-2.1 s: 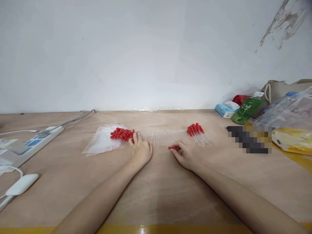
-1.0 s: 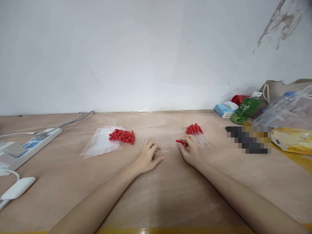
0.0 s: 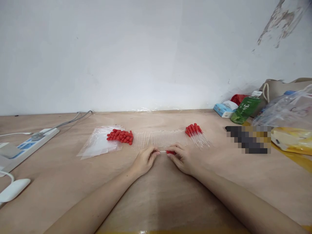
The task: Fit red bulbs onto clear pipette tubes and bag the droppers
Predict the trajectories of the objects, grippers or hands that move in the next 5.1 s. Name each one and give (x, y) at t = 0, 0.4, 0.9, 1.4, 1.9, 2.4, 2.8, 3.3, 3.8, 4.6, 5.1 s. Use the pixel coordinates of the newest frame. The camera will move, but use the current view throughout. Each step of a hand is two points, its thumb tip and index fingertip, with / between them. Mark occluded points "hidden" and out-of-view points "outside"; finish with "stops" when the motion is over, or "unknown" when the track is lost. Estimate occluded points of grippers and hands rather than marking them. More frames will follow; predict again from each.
red rubber bulb: (170, 152) (170, 155) (169, 157) (170, 150) (196, 128) (186, 127) (173, 132) (165, 137) (161, 144) (180, 131) (183, 132)
clear pipette tube: (161, 151) (162, 155) (162, 157) (162, 152) (190, 141) (184, 140) (180, 139) (176, 143) (170, 147) hidden hidden
clear pipette tube: hidden hidden hidden hidden hidden hidden hidden hidden (167, 137) (189, 124) (187, 133)
left hand: (158, 152)/(159, 154) (159, 155)/(161, 157) (160, 156)/(161, 159) (161, 154)/(164, 153) (160, 154)/(162, 154) (159, 155)/(162, 154) (159, 154)/(161, 154) (159, 155)/(162, 154) (159, 155)/(162, 153) (128, 132)/(128, 133) (142, 134)/(142, 134)
right hand: (170, 154)/(165, 152) (170, 156)/(166, 156) (168, 159)/(165, 158) (167, 153)/(165, 149) (191, 125)/(191, 124) (184, 125)/(187, 122) (187, 135)/(187, 137) (186, 135)/(187, 137) (175, 143)/(168, 140) (184, 136)/(182, 128) (186, 134)/(182, 129)

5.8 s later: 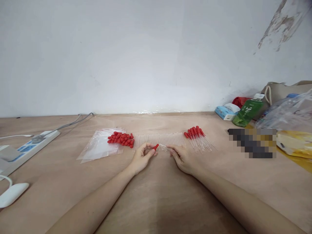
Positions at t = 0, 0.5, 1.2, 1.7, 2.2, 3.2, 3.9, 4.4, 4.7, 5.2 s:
red rubber bulb: (156, 148) (154, 149) (157, 158) (156, 156) (187, 134) hidden hidden hidden hidden hidden
clear pipette tube: (165, 147) (164, 150) (166, 157) (164, 156) (192, 142) hidden hidden hidden hidden hidden
red rubber bulb: hidden hidden hidden hidden hidden hidden (128, 136) (153, 156) (151, 151) (152, 154)
clear pipette tube: hidden hidden hidden hidden hidden hidden (180, 132) (166, 148) (163, 150) (163, 154)
left hand: (157, 149)/(154, 148) (157, 151)/(159, 150) (160, 159)/(162, 160) (159, 157)/(161, 157) (156, 156)/(158, 154) (133, 138)/(130, 140) (128, 137)/(127, 138) (155, 157)/(158, 157) (153, 153)/(154, 152) (154, 154)/(156, 154)
right hand: (172, 150)/(166, 147) (169, 153)/(163, 151) (171, 158)/(169, 161) (168, 158)/(166, 161) (191, 138)/(194, 144) (184, 139)/(188, 147) (182, 138)/(183, 141) (173, 149)/(169, 149) (170, 152)/(168, 154) (169, 155)/(168, 157)

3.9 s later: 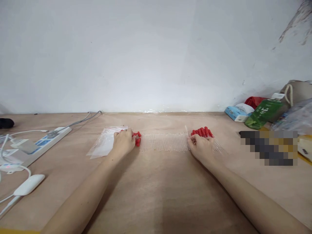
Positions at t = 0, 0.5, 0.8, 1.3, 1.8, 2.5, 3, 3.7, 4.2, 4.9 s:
red rubber bulb: (135, 135) (159, 156) (158, 151) (158, 153) (160, 158) (161, 156) (191, 130) (187, 133) stops
clear pipette tube: (188, 133) (173, 148) (170, 150) (169, 154) (171, 158) (169, 157) (195, 138) hidden hidden hidden
red rubber bulb: hidden hidden hidden hidden hidden hidden hidden hidden (137, 131) (162, 154)
left hand: (135, 136)/(134, 137) (162, 157)/(165, 156) (160, 152)/(161, 151) (161, 154)/(163, 154) (164, 159)/(165, 159) (162, 158)/(165, 156) (163, 159)/(165, 160) (137, 133)/(137, 133) (137, 133)/(138, 132) (164, 155)/(164, 155)
right hand: (189, 138)/(191, 142) (180, 150)/(176, 149) (177, 153)/(175, 154) (176, 156)/(174, 158) (177, 157)/(175, 159) (172, 158)/(172, 164) (193, 135)/(197, 143) (187, 139)/(190, 143) (189, 140)/(190, 141) (189, 137)/(191, 141)

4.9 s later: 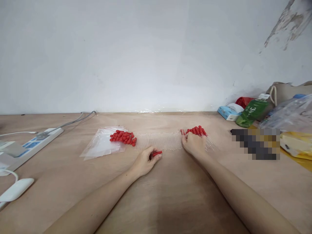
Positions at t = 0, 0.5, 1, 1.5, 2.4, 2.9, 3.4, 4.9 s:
red rubber bulb: (157, 153) (155, 149) (156, 152) (158, 160) (184, 129) (185, 133) stops
clear pipette tube: (183, 135) (167, 149) (166, 153) (166, 159) (189, 138) hidden hidden hidden
red rubber bulb: hidden hidden hidden hidden hidden hidden (134, 136) (155, 152)
left hand: (160, 154)/(159, 154) (158, 151)/(160, 152) (159, 154)/(161, 154) (162, 161)/(163, 162) (138, 139)/(136, 138) (136, 139)/(135, 140) (135, 138)/(134, 139) (158, 153)/(160, 154)
right hand: (184, 136)/(186, 140) (174, 152)/(168, 150) (173, 156)/(167, 156) (173, 158)/(169, 160) (188, 136)/(191, 142) (187, 136)/(190, 141) (183, 140)/(186, 143) (172, 159)/(166, 159)

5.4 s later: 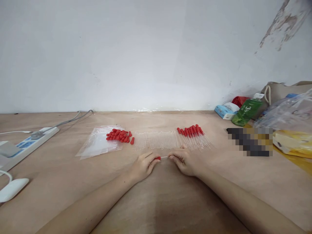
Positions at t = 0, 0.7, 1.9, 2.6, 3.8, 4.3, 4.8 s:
red rubber bulb: (157, 158) (180, 127) (180, 130) stops
clear pipette tube: (165, 157) (185, 137) hidden (185, 140) stops
red rubber bulb: (132, 141) (132, 141) (133, 139) (155, 146) (157, 154) (157, 159) (157, 157)
clear pipette tube: hidden hidden hidden (169, 140) (168, 156) stops
left hand: (159, 160)/(162, 159) (154, 153)/(157, 148) (134, 138)/(130, 139) (154, 147)/(155, 144) (160, 155)/(162, 154) (162, 161)/(163, 161) (161, 158)/(163, 158)
right hand: (171, 156)/(167, 160) (184, 137)/(187, 142) (180, 137)/(183, 140) (177, 147)/(174, 142) (174, 157)/(172, 159) (174, 157)/(173, 161) (171, 158)/(173, 162)

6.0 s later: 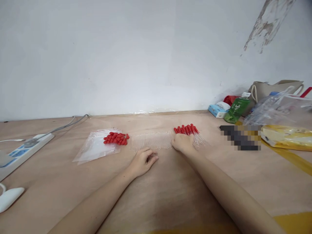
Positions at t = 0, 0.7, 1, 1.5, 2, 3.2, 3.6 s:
red rubber bulb: hidden hidden (134, 131) (149, 159) (150, 158) (152, 165) (153, 161)
clear pipette tube: hidden hidden (179, 143) (167, 148) (160, 158) (160, 164) (161, 161)
left hand: (156, 156)/(157, 155) (129, 135)/(127, 135) (134, 136)/(134, 135) (153, 161)/(153, 158) (152, 159)/(153, 160) (156, 167)/(156, 166) (156, 162)/(156, 162)
right hand: (175, 140)/(176, 142) (180, 143)/(183, 146) (181, 145)/(180, 146) (173, 151)/(171, 152) (165, 160)/(164, 161) (165, 163)/(163, 167) (164, 161)/(164, 166)

